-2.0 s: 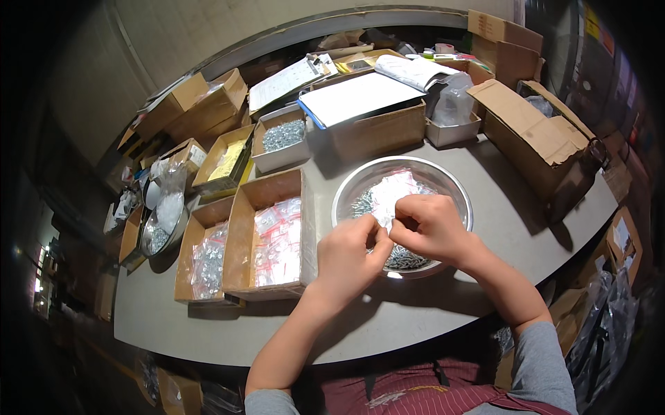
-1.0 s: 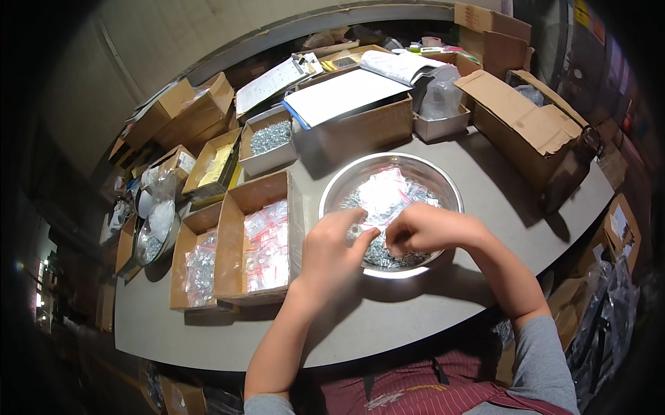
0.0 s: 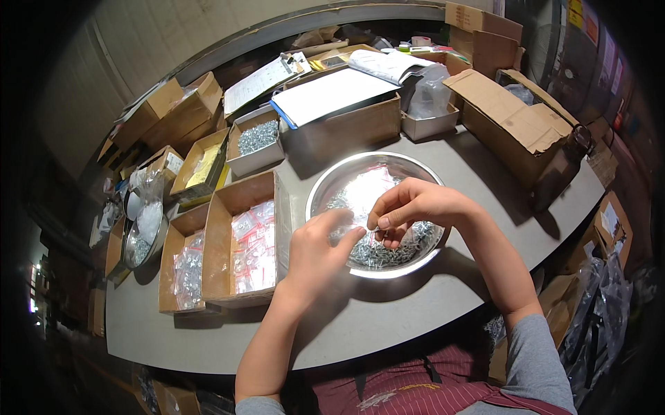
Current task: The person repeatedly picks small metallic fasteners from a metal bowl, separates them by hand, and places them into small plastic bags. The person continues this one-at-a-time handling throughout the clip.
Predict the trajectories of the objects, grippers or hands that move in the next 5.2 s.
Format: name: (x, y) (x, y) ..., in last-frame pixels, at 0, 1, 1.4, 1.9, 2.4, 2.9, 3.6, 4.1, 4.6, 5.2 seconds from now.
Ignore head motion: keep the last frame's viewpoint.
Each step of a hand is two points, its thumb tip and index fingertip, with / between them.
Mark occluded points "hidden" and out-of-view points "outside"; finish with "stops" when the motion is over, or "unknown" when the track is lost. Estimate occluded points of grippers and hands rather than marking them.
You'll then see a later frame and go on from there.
small clear zip bag: (353, 225) (371, 235) (372, 236) (352, 225) (348, 237) (370, 232) (365, 226) (359, 243) (369, 252) (371, 250)
pinch of small metal screws: (379, 230) (375, 227) (372, 234) (363, 237) (350, 242) hidden hidden (359, 252) (370, 258) (375, 256)
left hand: (361, 231)/(348, 215) (381, 242)/(370, 224) (381, 243)/(374, 223) (360, 222)/(370, 208) (323, 232)/(367, 215) (382, 245)/(382, 220) (367, 229)/(359, 216) (353, 235)/(353, 242) (358, 242)/(356, 245) (365, 239)/(360, 246)
right hand: (382, 224)/(374, 228) (385, 226)/(372, 221) (390, 224)/(370, 214) (402, 249)/(391, 244) (396, 260)/(396, 254) (380, 210)/(372, 208) (375, 211)/(376, 207) (366, 234)/(365, 226) (368, 239)/(368, 243) (376, 239)/(373, 243)

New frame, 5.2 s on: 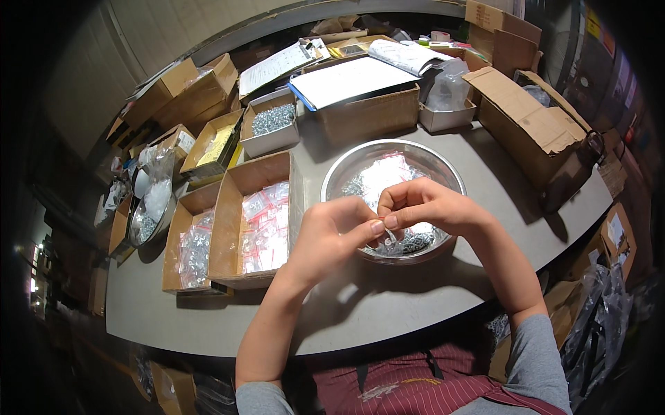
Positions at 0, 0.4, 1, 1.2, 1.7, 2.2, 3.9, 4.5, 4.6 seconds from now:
small clear zip bag: (387, 236) (374, 225) hidden hidden hidden hidden hidden hidden hidden
small clear zip bag: hidden hidden hidden (383, 217) (375, 210) (377, 214) (363, 206) (369, 211) (372, 213)
pinch of small metal screws: hidden hidden hidden hidden hidden hidden (388, 236) (399, 206) (397, 201)
left hand: (381, 224)/(375, 231) (363, 217)/(359, 221) (179, 183)/(176, 170) (231, 166)/(235, 157) (371, 218)/(366, 197) (366, 221)/(365, 209) (365, 216)/(360, 191) (376, 223)/(367, 200) (377, 225)/(369, 202)
right hand: (392, 224)/(388, 229) (392, 218)/(387, 222) (397, 248)/(397, 233) (390, 235)/(387, 222) (378, 200)/(376, 201) (388, 217)/(391, 218) (394, 247)/(395, 239) (401, 202)/(392, 201) (402, 197)/(391, 193)

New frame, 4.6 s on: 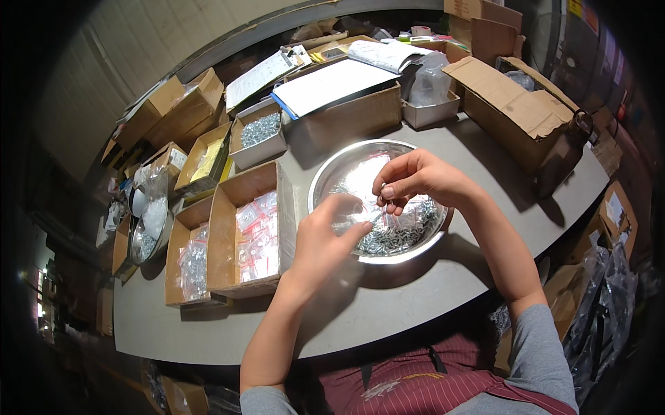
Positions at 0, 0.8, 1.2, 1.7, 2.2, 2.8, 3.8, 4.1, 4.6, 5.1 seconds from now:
small clear zip bag: (359, 215) (371, 221) (373, 218) (342, 230) (374, 233) (354, 216) (367, 230) (366, 221) (266, 227) (233, 209)
pinch of small metal screws: (383, 200) (371, 213) (373, 217) (344, 236) (378, 237) hidden hidden (366, 227) (267, 230) (239, 216)
left hand: (365, 226)/(356, 204) (383, 233)/(371, 211) (380, 226)/(376, 207) (312, 221)/(362, 206) (376, 236)/(388, 217) (374, 222)/(363, 199) (360, 220)/(355, 221) (356, 214)/(352, 214) (264, 197)/(276, 214) (233, 206)/(237, 198)
right hand: (387, 196)/(377, 193) (387, 212)/(367, 199) (392, 200)/(374, 187) (393, 237)/(381, 236) (388, 190)/(370, 169) (368, 219)/(370, 207) (370, 222)/(369, 218) (373, 215)/(377, 221) (379, 224)/(386, 222) (405, 218)/(410, 205)

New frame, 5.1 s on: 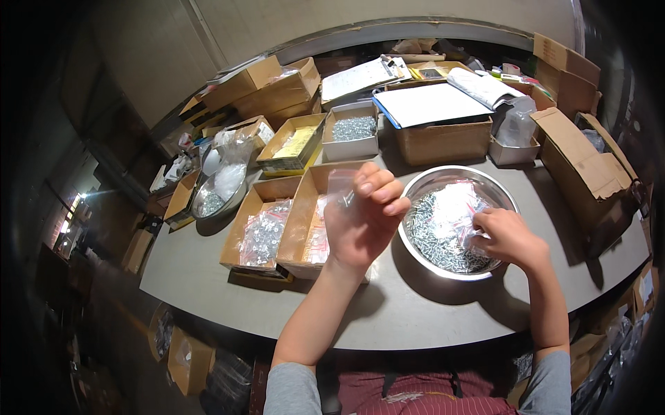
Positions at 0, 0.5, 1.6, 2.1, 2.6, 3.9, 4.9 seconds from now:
small clear zip bag: (477, 234) (476, 242) (438, 234) (436, 232) (445, 241) (444, 232) (431, 224)
left hand: (346, 189)/(347, 183) (275, 163)/(280, 172) (437, 235)/(434, 227) (428, 224)/(430, 215) (446, 235)/(438, 240) (441, 236)/(435, 230) (434, 230)/(431, 214)
right hand: (473, 245)/(480, 235) (480, 245)/(485, 237) (445, 232)/(446, 224) (444, 238)/(443, 236) (441, 248)/(452, 248) (453, 226)/(464, 229) (451, 245)/(451, 243)

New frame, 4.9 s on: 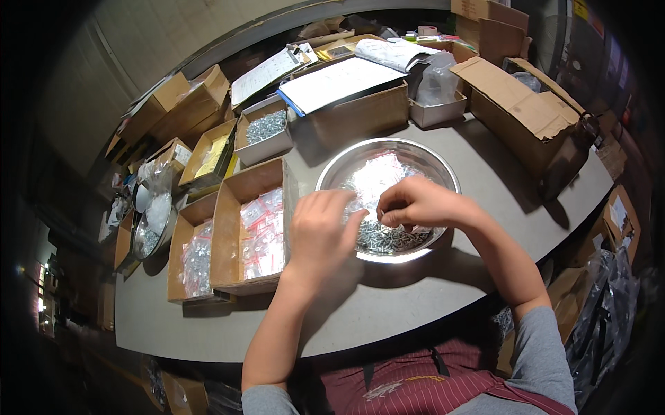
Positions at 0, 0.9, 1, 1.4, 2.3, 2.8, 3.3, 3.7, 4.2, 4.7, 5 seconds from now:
small clear zip bag: (355, 207) (376, 221) (377, 221) (379, 220) (374, 207) (376, 204) (373, 214) (370, 223) (369, 215) stops
pinch of small metal screws: hidden (383, 213) (382, 213) (384, 211) (382, 206) (380, 203) (374, 215) hidden hidden hidden (369, 224)
left hand: (360, 213)/(353, 197) (389, 232)/(376, 206) (390, 231)/(380, 208) (390, 231)/(383, 210) (373, 217)/(366, 193) (366, 214)/(363, 197) (361, 207)/(362, 205) (361, 210)/(359, 212) (359, 207)/(358, 209) (359, 205)/(356, 210) (356, 203)/(361, 206)
right hand: (385, 223)/(386, 221) (391, 209)/(376, 205) (390, 207)/(376, 204) (396, 208)/(376, 201) (389, 200)/(382, 194) (387, 189)/(383, 192) (381, 203)/(377, 203) (372, 214)/(373, 213) (377, 213)/(381, 209) (377, 216)/(382, 207) (378, 209)/(379, 206)

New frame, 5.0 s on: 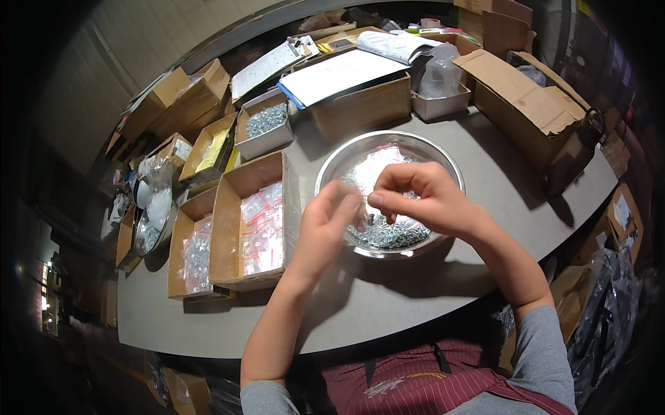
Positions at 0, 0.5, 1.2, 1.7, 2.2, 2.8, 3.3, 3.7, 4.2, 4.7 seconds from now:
small clear zip bag: (367, 213) (373, 204) (372, 218) (168, 209) hidden hidden hidden hidden hidden hidden
small clear zip bag: hidden hidden hidden hidden (384, 210) (361, 201) (363, 204) (361, 208) (367, 219) (372, 202)
pinch of small metal screws: (369, 219) (373, 205) (374, 221) hidden hidden hidden hidden hidden hidden hidden
left hand: (356, 198)/(361, 201) (364, 225)/(377, 209) (367, 221)/(371, 220) (185, 184)/(187, 163) (295, 181)/(301, 173) (353, 199)/(346, 192) (354, 207)/(348, 191) (349, 202)/(342, 189) (367, 209)/(364, 220) (371, 214)/(366, 193)
right hand: (378, 205)/(380, 201) (381, 192)/(376, 190) (378, 198)/(373, 199) (389, 232)/(380, 210) (390, 209)/(388, 205) (374, 211)/(374, 201) (375, 211)/(370, 204) (375, 220)/(383, 218) (370, 218)/(387, 224) (383, 199)/(397, 203)

